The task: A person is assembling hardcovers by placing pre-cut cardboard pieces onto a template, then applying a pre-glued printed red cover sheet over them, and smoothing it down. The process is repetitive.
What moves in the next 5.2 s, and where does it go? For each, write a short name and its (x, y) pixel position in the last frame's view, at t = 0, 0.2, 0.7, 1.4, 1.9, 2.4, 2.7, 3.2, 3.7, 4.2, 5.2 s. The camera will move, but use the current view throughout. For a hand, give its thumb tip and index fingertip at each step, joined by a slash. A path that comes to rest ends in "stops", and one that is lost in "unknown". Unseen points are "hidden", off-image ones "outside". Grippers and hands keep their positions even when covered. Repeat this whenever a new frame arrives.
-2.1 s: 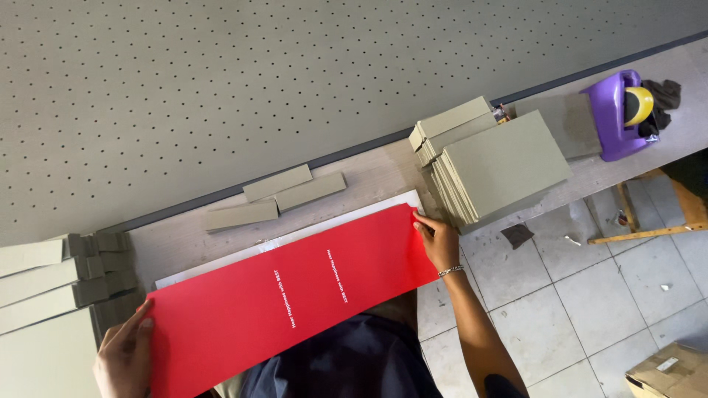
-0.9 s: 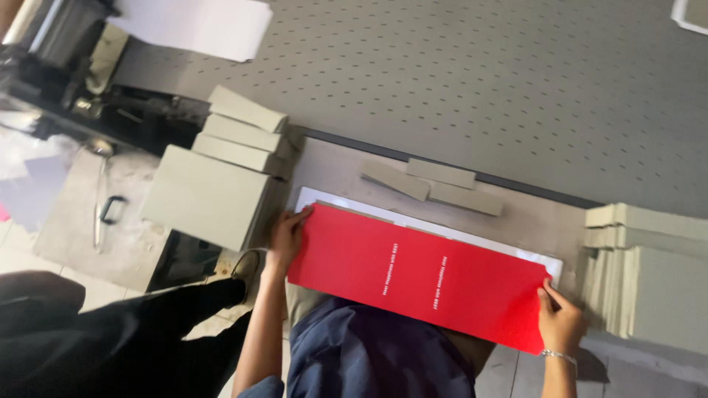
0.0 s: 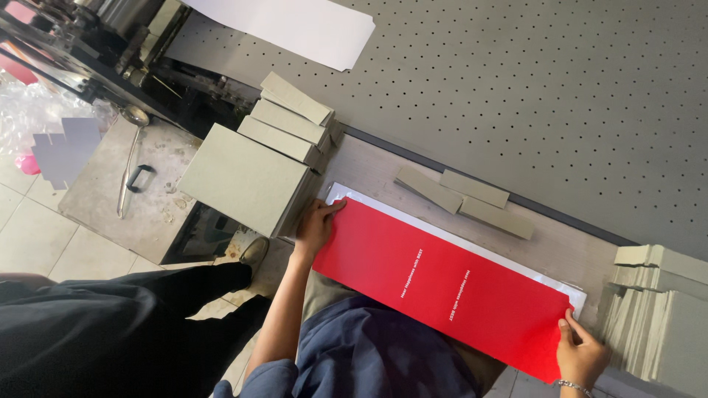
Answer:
red printed cover sheet: (440, 287) (441, 287) (465, 277) (447, 281) (469, 283) (457, 284) (453, 283) (458, 290) (486, 248) (518, 165) (439, 6)
left hand: (330, 213)/(345, 201) (330, 216)/(347, 201) (331, 221)/(345, 197) (466, 294)/(470, 257) (381, 230)/(371, 198) (384, 229)/(376, 196) (406, 313)/(435, 306) (413, 309)/(436, 308) (344, 198)/(348, 194) (381, 97)/(379, 102) (376, 56)/(326, 56)
right hand: (563, 320)/(569, 314) (562, 323)/(566, 317) (369, 254)/(383, 227) (532, 302)/(567, 289) (371, 257)/(388, 227) (536, 297)/(570, 284) (446, 332)/(444, 299) (462, 319)/(443, 296) (603, 317)/(607, 312) (659, 208)/(672, 203) (582, 320)/(597, 311)

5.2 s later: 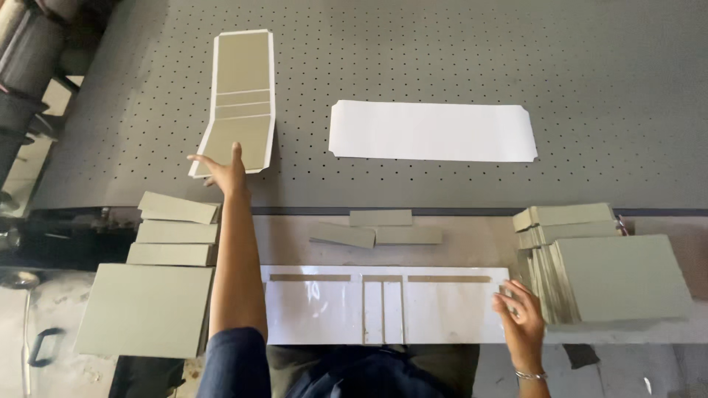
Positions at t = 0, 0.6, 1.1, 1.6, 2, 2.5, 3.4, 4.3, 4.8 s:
red printed cover sheet: (242, 105) (549, 190) stops
large grey cardboard panel: hidden (636, 277) (638, 280) (545, 312) (449, 324) (450, 316) stops
large grey cardboard panel: (146, 310) (146, 310) (146, 310) (146, 310) (146, 310) (146, 310) (161, 319) (306, 314) (306, 312)
left hand: (235, 143)/(188, 159) (297, 201)/(279, 183) unknown
right hand: (497, 299)/(506, 285) (478, 327)/(480, 311) (574, 330)/(635, 286) (544, 339)/(539, 336) (447, 361)/(435, 351) (449, 351)/(437, 341) (438, 335)/(443, 313) (424, 333)/(428, 313) (403, 284)/(407, 268)

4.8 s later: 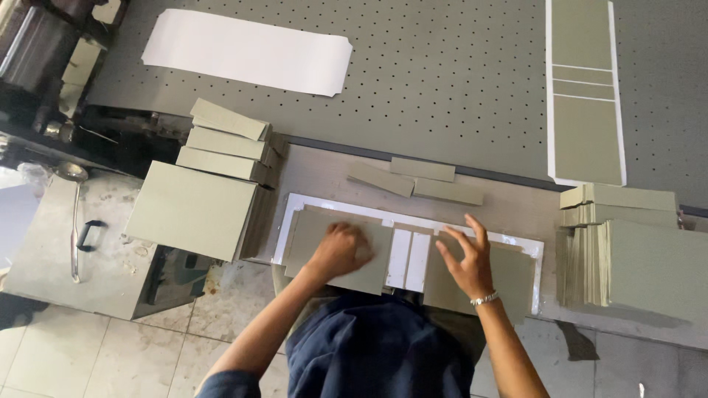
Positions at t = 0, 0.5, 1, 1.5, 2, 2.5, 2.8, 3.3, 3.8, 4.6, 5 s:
red printed cover sheet: (248, 52) (248, 52) (248, 52) (248, 52) (248, 52) (248, 52) (248, 52) (432, 78) (442, 138) (438, 231) (388, 273)
narrow grey cardboard strip: (381, 179) (387, 183) (395, 249) (396, 263) (396, 262) (396, 263) (394, 270) (394, 270) (394, 270) (394, 270) hidden
narrow grey cardboard strip: (448, 191) (440, 191) (430, 255) (415, 265) (415, 265) (415, 267) (414, 275) (414, 275) (414, 275) (414, 275) hidden
left hand: (371, 258)/(367, 246) (372, 188)/(380, 171) (401, 269)/(401, 244) (400, 273)/(401, 256) (403, 266)/(400, 248) (403, 266)/(402, 243) (402, 266)/(402, 240) (393, 252)/(395, 237) (403, 181)/(385, 129) (290, 186)/(291, 164) (260, 225)/(277, 222)
right hand: (438, 242)/(445, 227) (454, 204)/(453, 186) (429, 282)/(438, 259) (409, 278)/(418, 262) (411, 266)/(422, 251) (412, 266)/(423, 240) (431, 231)/(439, 218) (508, 148)/(520, 104) (495, 150)/(491, 140) (648, 254)/(653, 229) (526, 276)/(525, 264)

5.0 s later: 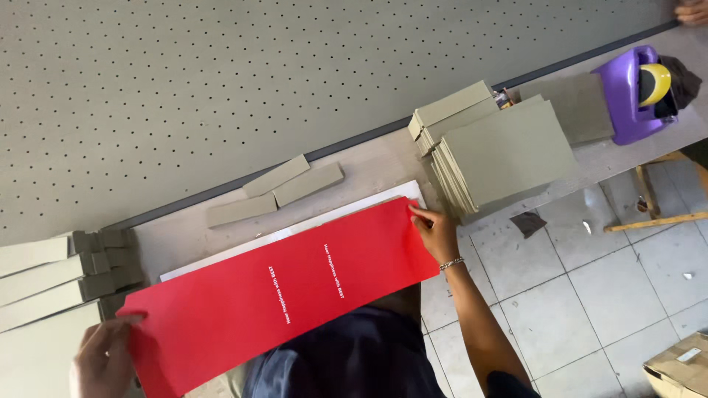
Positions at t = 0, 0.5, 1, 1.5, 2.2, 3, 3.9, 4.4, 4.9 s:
red printed cover sheet: (299, 287) (297, 277) (273, 290) (264, 304) (273, 296) (282, 282) (300, 275) (299, 277) (305, 275)
left hand: (121, 336)/(141, 319) (136, 325)/(148, 295) (169, 325)/(173, 296) (186, 307)/(187, 281) (187, 311)/(190, 281) (201, 302)/(190, 280) (293, 263)/(266, 240) (223, 284)/(194, 267) (298, 306)/(272, 267)
right hand: (413, 218)/(409, 207) (413, 215)/(411, 204) (409, 216)/(408, 207) (422, 216)/(419, 204) (419, 217)/(419, 205) (273, 280)/(265, 250) (372, 222)/(384, 189) (243, 316)/(224, 290) (345, 273)/(339, 235)

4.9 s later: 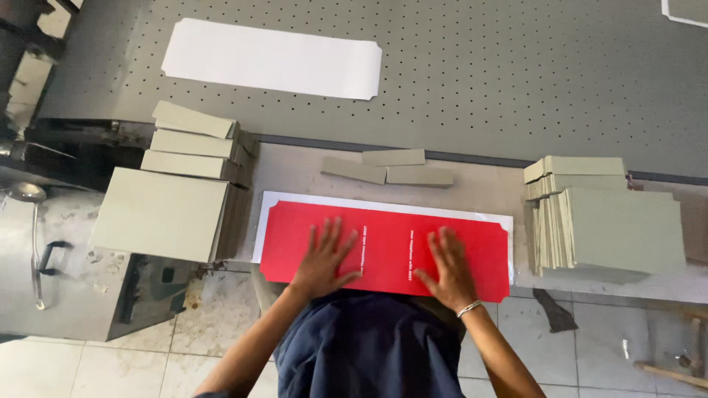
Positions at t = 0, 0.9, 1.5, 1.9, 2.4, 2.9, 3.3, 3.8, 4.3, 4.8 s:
red printed cover sheet: (386, 251) (395, 241) (404, 200) (406, 176) (305, 31) (286, 20) (484, 31) stops
large grey cardboard panel: hidden hidden (483, 214) (492, 191) outside outside outside stops
large grey cardboard panel: hidden hidden (322, 195) (324, 162) (262, 52) (266, 64) (476, 76) stops
narrow grey cardboard strip: hidden hidden (395, 200) (395, 174) (309, 30) (286, 22) (483, 34) stops
narrow grey cardboard strip: hidden hidden (418, 203) (417, 178) (318, 23) (293, 9) (487, 20) stops
large grey cardboard panel: hidden hidden hidden hidden hidden (632, 232) (632, 232) (632, 232) (625, 233) (525, 267)
left hand: (363, 276)/(358, 231) (349, 258)/(367, 246) (272, 197)/(265, 185) (274, 136)/(276, 132) (226, 72)/(224, 75) (251, 87)/(236, 95) (315, 131)/(280, 103) unknown
right hand: (414, 269)/(427, 233) (451, 264)/(432, 251) (533, 230)/(535, 221) (547, 186)/(551, 184) (537, 148)/(557, 133) (553, 241)/(568, 232) (599, 257)/(620, 242) (578, 278)/(620, 247) (612, 276)/(611, 230) (501, 294)/(485, 271)

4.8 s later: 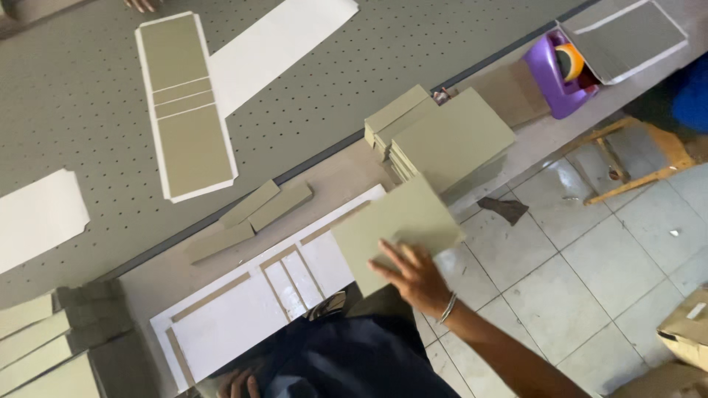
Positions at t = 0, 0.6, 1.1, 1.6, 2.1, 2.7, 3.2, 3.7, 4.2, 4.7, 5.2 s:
large grey cardboard panel: (398, 232) (358, 256) stops
large grey cardboard panel: (58, 381) (58, 381) outside (117, 389) (231, 341) (226, 335) stops
narrow grey cardboard strip: (220, 242) (220, 242) (220, 242) (220, 242) (220, 242) (220, 242) (237, 234) (250, 280) (279, 299) (282, 299) (275, 298)
narrow grey cardboard strip: (281, 206) (281, 206) (281, 206) (281, 206) (281, 206) (281, 206) (285, 205) (300, 256) (304, 284) (298, 286) (298, 286)
left hand: (250, 372)/(249, 369) (246, 385)/(244, 377) outside outside/(164, 375) (269, 360)/(273, 334) (262, 351)/(269, 327) (219, 241)/(222, 234) (269, 299)/(252, 266) (297, 310)/(288, 287) (293, 303)/(283, 285) (285, 302)/(276, 284)
right hand: (401, 264)/(369, 260) (364, 281)/(335, 281) (355, 297)/(330, 265) (340, 283)/(326, 249) (333, 285)/(321, 253) (310, 279)/(297, 249) (302, 206)/(289, 195) (311, 270)/(301, 244) (305, 298)/(305, 276) (298, 290)/(292, 261) (322, 271)/(316, 252)

